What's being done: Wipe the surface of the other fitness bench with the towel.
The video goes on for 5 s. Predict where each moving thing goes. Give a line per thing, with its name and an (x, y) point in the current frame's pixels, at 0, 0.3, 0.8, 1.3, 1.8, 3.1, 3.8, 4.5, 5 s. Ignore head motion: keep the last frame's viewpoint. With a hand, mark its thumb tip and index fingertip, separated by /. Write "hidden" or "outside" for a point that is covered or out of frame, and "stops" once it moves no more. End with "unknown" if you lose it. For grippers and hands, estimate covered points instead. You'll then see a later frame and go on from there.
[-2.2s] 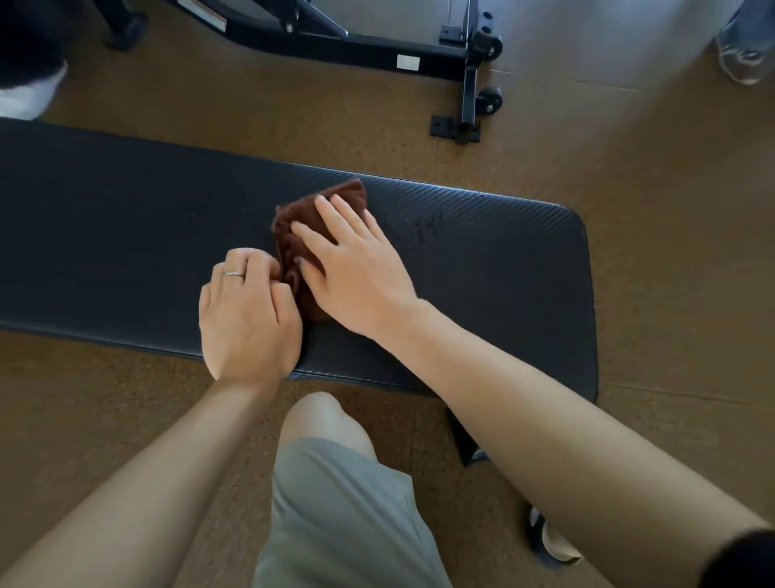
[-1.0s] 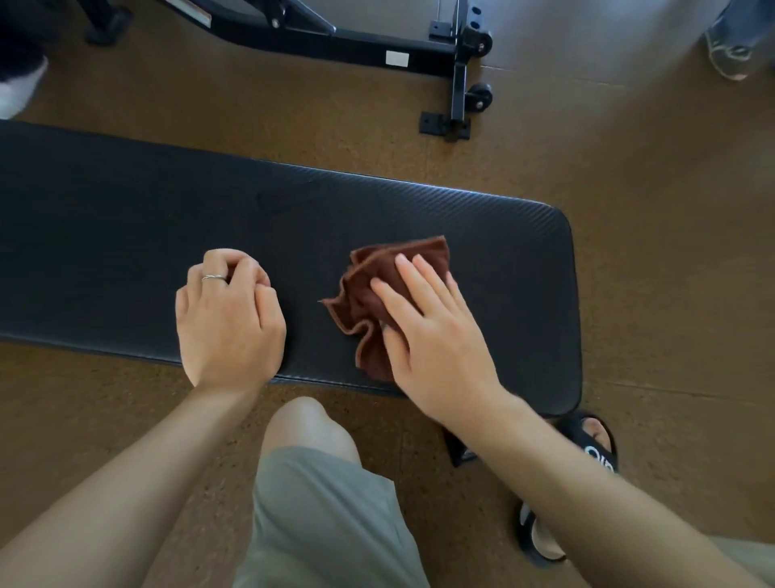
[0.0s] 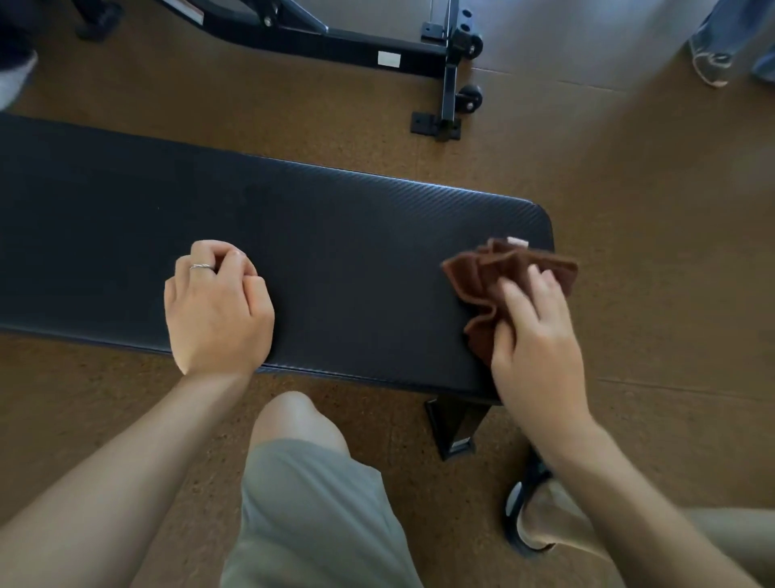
brown towel: (505, 289) (485, 216) (433, 304) (522, 327) (346, 290) (289, 223) (434, 206) (309, 239) (225, 290)
left hand: (237, 280)/(246, 288) (234, 279)/(247, 287) (238, 275)/(248, 285) (234, 278)/(248, 285) (232, 277)/(248, 284) (234, 273)/(247, 282) (240, 274)/(249, 288) (124, 242)/(136, 257) (137, 250)/(155, 260)
right hand: (508, 318)/(505, 283) (488, 227)/(486, 203) (425, 333)/(429, 297) (525, 358)/(527, 318) (324, 333)/(329, 292) (285, 254)/(276, 235) (426, 222)/(419, 199) (288, 265)/(297, 234) (183, 311)/(214, 282)

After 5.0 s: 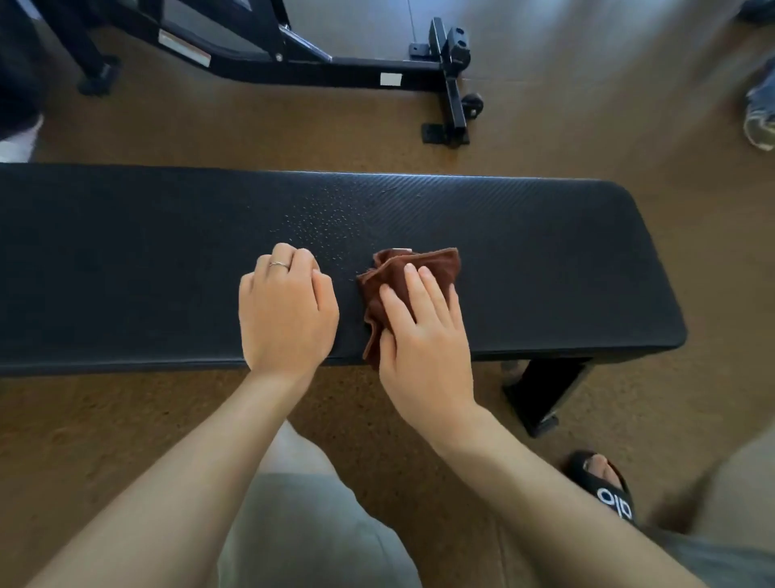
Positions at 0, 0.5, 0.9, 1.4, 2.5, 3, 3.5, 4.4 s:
brown towel: (406, 291) (379, 286) (519, 290) (368, 259) (451, 190) (357, 199) (289, 185) (254, 306)
left hand: (307, 270)/(309, 279) (305, 262)/(308, 276) (301, 267)/(303, 277) (296, 265)/(303, 280) (296, 275)/(305, 288) (205, 287)/(207, 269) (171, 300)/(172, 275) (166, 305)/(172, 277)
right hand: (384, 314)/(380, 289) (367, 313)/(366, 285) (512, 309)/(520, 282) (360, 287)/(353, 257) (463, 206)/(447, 187) (367, 226)/(350, 207) (281, 202)/(270, 184) (260, 359)/(238, 324)

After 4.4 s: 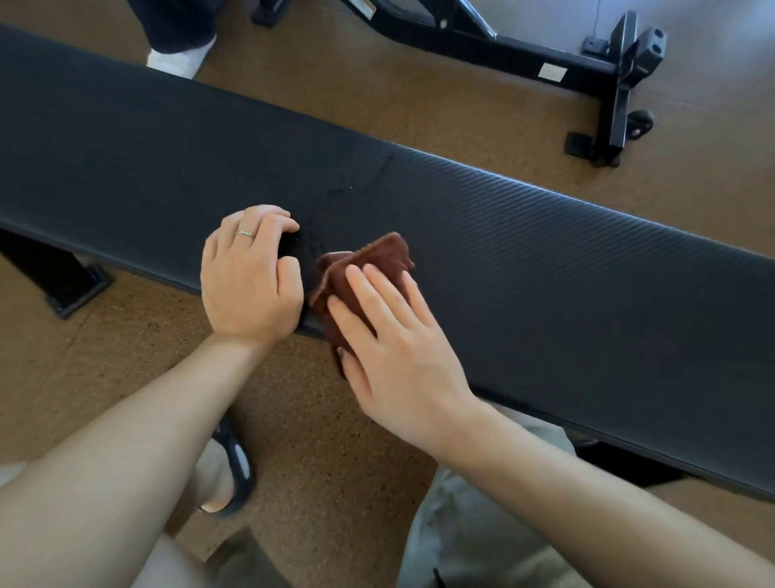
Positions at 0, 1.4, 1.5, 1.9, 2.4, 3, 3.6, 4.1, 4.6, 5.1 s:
brown towel: (358, 289) (358, 258) (347, 237) (357, 250) (536, 202) (415, 204) (410, 196) (281, 257) (359, 298) (276, 195)
left hand: (279, 260)/(291, 233) (280, 253)/(292, 230) (281, 251)/(293, 230) (282, 254)/(293, 231) (313, 257)/(318, 234) (315, 261)/(320, 236) (314, 257)/(320, 240) (198, 204)/(202, 211) (205, 216)/(214, 221) (207, 219)/(212, 223)
right hand: (349, 344)/(338, 301) (355, 286)/(342, 251) (339, 261)/(331, 226) (349, 273)/(340, 244) (547, 215)/(522, 193) (414, 233)/(404, 205) (411, 208)/(404, 182) (267, 309)/(259, 269) (345, 338)/(345, 294) (261, 217)/(267, 196)

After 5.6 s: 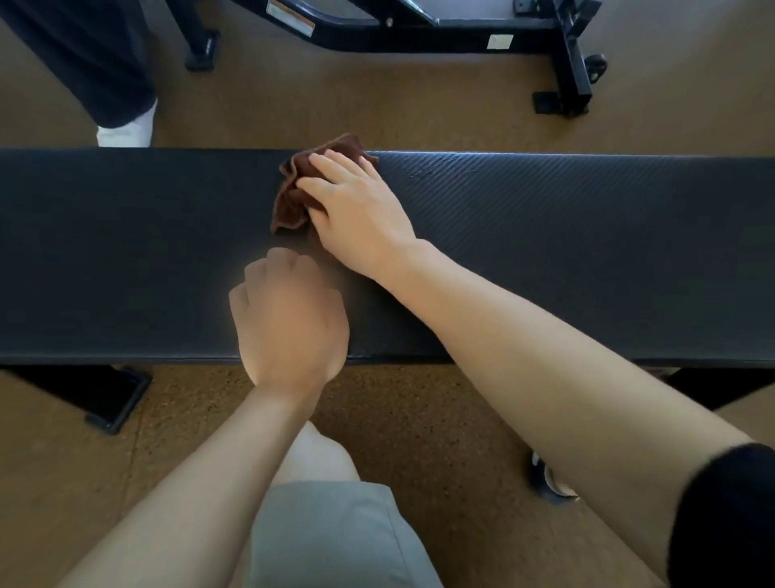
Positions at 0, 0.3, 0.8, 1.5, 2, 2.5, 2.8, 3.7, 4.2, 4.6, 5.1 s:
brown towel: (318, 182) (403, 167) (385, 157) (356, 192) (541, 232) (458, 312) (424, 224) (550, 171) (415, 287) (432, 190) (360, 287)
left hand: (313, 286)/(307, 286) (309, 289)/(309, 294) (313, 291)/(312, 296) (311, 289)/(308, 293) (313, 289)/(311, 297) (305, 280)/(306, 289) (277, 268)/(277, 280) (277, 269)/(277, 280) (271, 271)/(275, 279) (270, 269)/(276, 278) (255, 267)/(271, 281)
right hand: (315, 202)/(304, 188) (419, 182)/(405, 170) (366, 198)/(363, 189) (340, 236)/(332, 213) (536, 260)/(525, 239) (463, 357)/(443, 315) (427, 238)/(416, 220) (533, 198)/(525, 188) (437, 318)/(415, 289) (427, 199)/(422, 181) (367, 326)/(341, 294)

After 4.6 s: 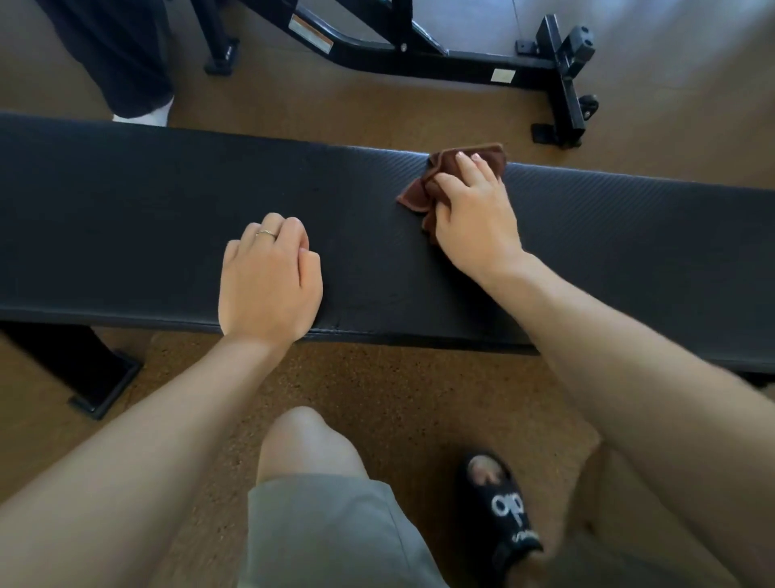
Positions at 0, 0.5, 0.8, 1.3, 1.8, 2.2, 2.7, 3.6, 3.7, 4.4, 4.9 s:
brown towel: (448, 188) (379, 268) (316, 212) (337, 307) (387, 306) (251, 210) (242, 198) (273, 149) (295, 153) (277, 201) (183, 165)
left hand: (296, 244)/(298, 255) (283, 241)/(294, 257) (244, 231)/(255, 240) (219, 250)/(218, 243) (205, 239)/(225, 243) (201, 229)/(221, 235) (182, 220)/(205, 231) (189, 221)/(205, 232) (187, 223)/(206, 235) (186, 223)/(202, 235) (187, 220)/(190, 221)
right hand: (444, 196)/(439, 180) (384, 304)/(360, 275) (313, 242)/(290, 223) (367, 343)/(325, 336) (419, 336)/(374, 330) (255, 229)/(236, 215) (245, 214)/(228, 208) (275, 128)/(258, 134) (313, 154)/(289, 147) (299, 217)/(279, 213) (196, 180)/(175, 178)

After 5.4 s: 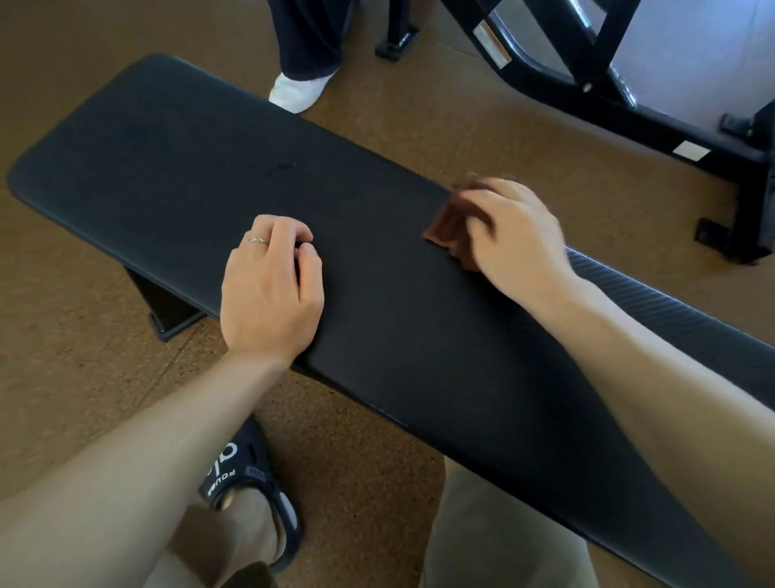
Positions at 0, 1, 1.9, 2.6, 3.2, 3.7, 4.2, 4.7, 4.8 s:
brown towel: (463, 222) (369, 181) (396, 276) (396, 218) (309, 261) (310, 216) (284, 134) (359, 143) (411, 173)
left hand: (295, 243)/(303, 246) (293, 244)/(301, 250) (275, 239)/(282, 231) (222, 225)/(237, 224) (222, 230)/(236, 220) (202, 216)/(212, 205) (199, 218)/(207, 213) (197, 219)/(201, 219) (197, 218)/(202, 220)
right hand: (474, 221)/(455, 209) (379, 200)/(363, 185) (456, 228)/(434, 238) (354, 221)/(363, 192) (262, 273)/(273, 233) (287, 239)/(298, 201) (257, 139)/(268, 113) (351, 150)/(369, 129) (406, 181)/(425, 160)

